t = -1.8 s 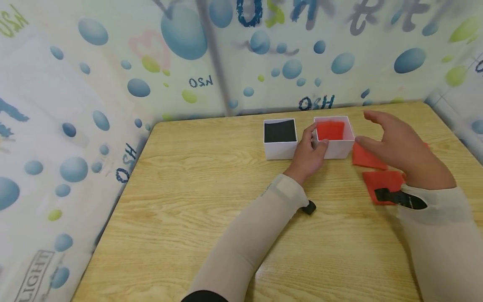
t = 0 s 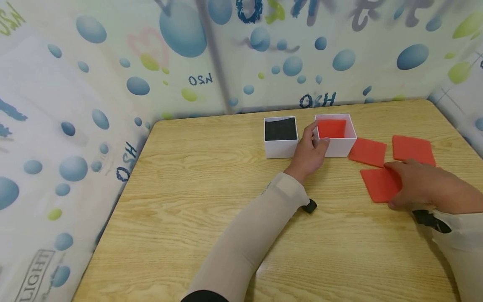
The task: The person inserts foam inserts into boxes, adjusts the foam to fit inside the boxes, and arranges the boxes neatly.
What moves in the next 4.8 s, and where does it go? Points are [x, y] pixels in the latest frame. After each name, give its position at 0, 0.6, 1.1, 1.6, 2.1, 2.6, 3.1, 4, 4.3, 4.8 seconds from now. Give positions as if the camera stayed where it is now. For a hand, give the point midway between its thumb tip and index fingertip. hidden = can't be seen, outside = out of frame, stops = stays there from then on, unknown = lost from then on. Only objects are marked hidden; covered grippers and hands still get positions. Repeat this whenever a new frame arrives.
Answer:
red foam sheet: [381, 185] [379, 185] [379, 185] [378, 185] [377, 181] [374, 183] [370, 185] [371, 185] [371, 181] [364, 168]
right hand: [385, 187] [387, 186] [385, 187] [385, 188] [385, 183] [382, 185] [379, 189] [374, 190] [373, 185] [367, 167]

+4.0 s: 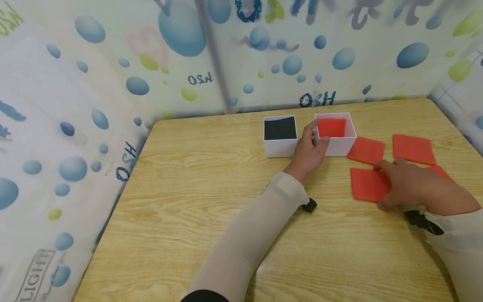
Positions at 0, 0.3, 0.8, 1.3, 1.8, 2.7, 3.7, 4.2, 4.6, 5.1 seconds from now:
red foam sheet: [371, 185] [370, 181] [364, 168] [367, 143] [346, 119] [336, 124] stops
right hand: [374, 189] [373, 184] [366, 167] [371, 141] [348, 121] [340, 123] [339, 123] [344, 122] stops

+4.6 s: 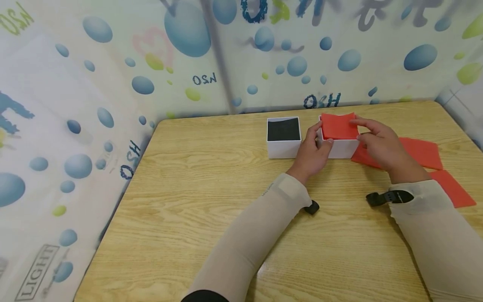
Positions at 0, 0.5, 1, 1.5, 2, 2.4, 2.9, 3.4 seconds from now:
right hand: [350, 124] [350, 122] [333, 136] [331, 140] [331, 142] [331, 144] [332, 144] [348, 128]

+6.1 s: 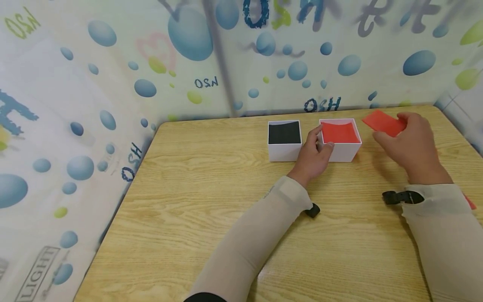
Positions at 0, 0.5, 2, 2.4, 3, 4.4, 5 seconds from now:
red foam sheet: [384, 123] [352, 127] [344, 132] [346, 131] [346, 128] [343, 131] [340, 130]
right hand: [385, 121] [354, 124] [345, 132] [345, 128] [348, 123] [339, 137] [330, 149]

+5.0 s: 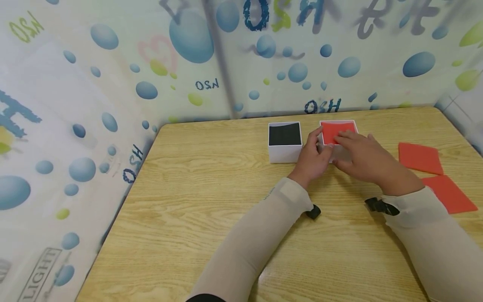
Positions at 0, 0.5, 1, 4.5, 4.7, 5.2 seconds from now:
red foam sheet: [449, 194] [449, 194] [449, 194] [451, 174] [438, 158] [380, 128]
right hand: [331, 150] [331, 152] [331, 152] [460, 166] [444, 153] [390, 125]

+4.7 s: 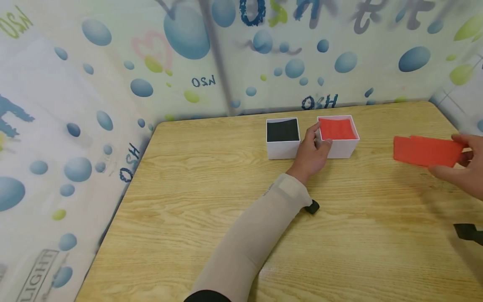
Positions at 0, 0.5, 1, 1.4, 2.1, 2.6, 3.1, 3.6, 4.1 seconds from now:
red foam sheet: [433, 152] [377, 123] [347, 127] [342, 128] stops
right hand: [439, 147] [387, 120] [356, 119] [352, 121] [353, 122] [352, 123] [351, 123] [352, 124] [347, 127]

